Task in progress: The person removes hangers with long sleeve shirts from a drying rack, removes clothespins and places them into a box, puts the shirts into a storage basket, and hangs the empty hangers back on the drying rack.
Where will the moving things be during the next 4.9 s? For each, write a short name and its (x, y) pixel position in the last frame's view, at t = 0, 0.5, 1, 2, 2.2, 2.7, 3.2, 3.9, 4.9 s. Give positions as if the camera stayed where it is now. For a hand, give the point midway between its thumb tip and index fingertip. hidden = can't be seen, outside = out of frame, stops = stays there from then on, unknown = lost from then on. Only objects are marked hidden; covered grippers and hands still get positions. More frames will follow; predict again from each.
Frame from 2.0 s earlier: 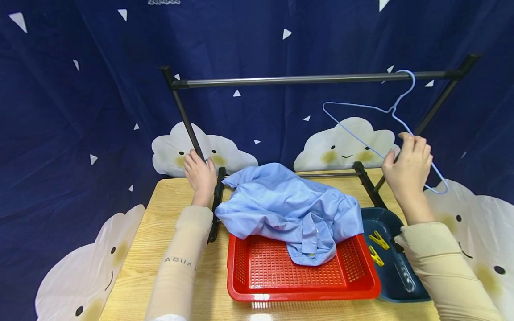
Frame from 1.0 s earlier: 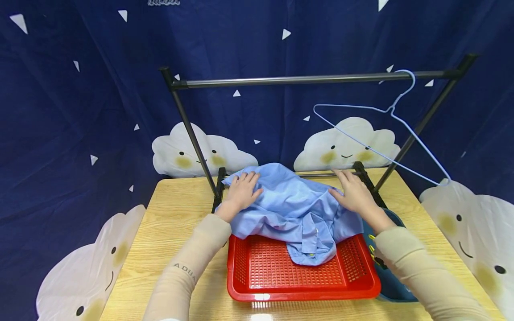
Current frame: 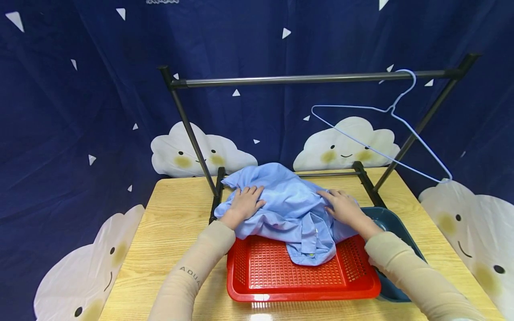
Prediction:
left hand: (267, 193) (268, 195) (267, 198) (261, 192) (259, 191) (258, 185) (258, 182) (261, 194) (280, 229)
right hand: (324, 200) (326, 200) (324, 205) (326, 198) (328, 196) (333, 189) (339, 190) (346, 208) (321, 230)

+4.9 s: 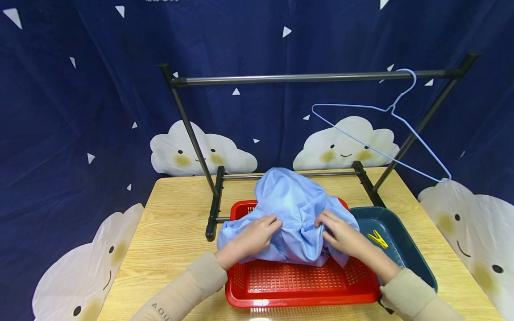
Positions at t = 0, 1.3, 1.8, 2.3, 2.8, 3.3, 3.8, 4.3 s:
left hand: (279, 228) (279, 240) (280, 239) (282, 225) (276, 193) (274, 184) (276, 186) (278, 191)
right hand: (321, 229) (311, 243) (312, 243) (316, 240) (320, 206) (320, 186) (316, 186) (311, 191)

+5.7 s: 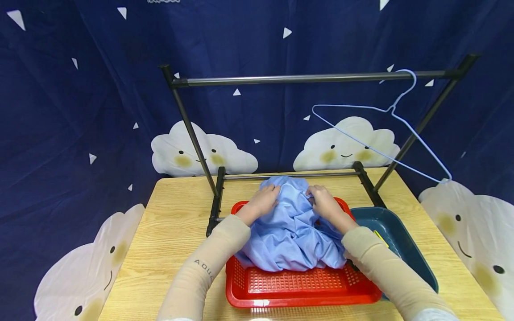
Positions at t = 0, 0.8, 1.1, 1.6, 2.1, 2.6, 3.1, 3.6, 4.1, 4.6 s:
light blue long sleeve shirt: (292, 228) (291, 227) (291, 225) (292, 222) (294, 223) (296, 233) (295, 237) (295, 240) stops
left hand: (281, 194) (280, 192) (279, 190) (280, 188) (283, 197) (285, 210) (283, 228) (280, 240) (277, 242) (276, 245)
right hand: (312, 197) (311, 192) (311, 189) (317, 189) (326, 199) (332, 215) (331, 232) (323, 244) (314, 250) (312, 253)

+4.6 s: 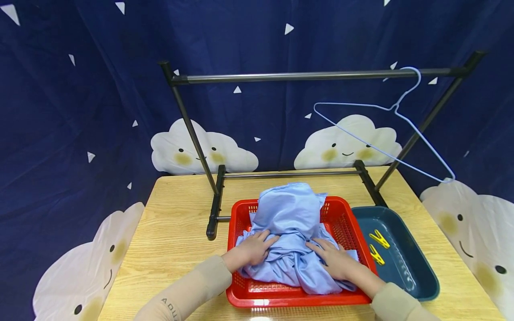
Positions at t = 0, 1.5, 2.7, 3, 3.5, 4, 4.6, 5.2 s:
light blue long sleeve shirt: (294, 241) (294, 242) (294, 243) (294, 243) (294, 243) (295, 246) (297, 251) (297, 254)
left hand: (277, 244) (276, 195) (278, 203) (278, 201) (278, 199) (279, 204) (278, 219) (280, 234)
right hand: (313, 252) (312, 191) (311, 198) (312, 201) (311, 196) (313, 203) (321, 219) (318, 237)

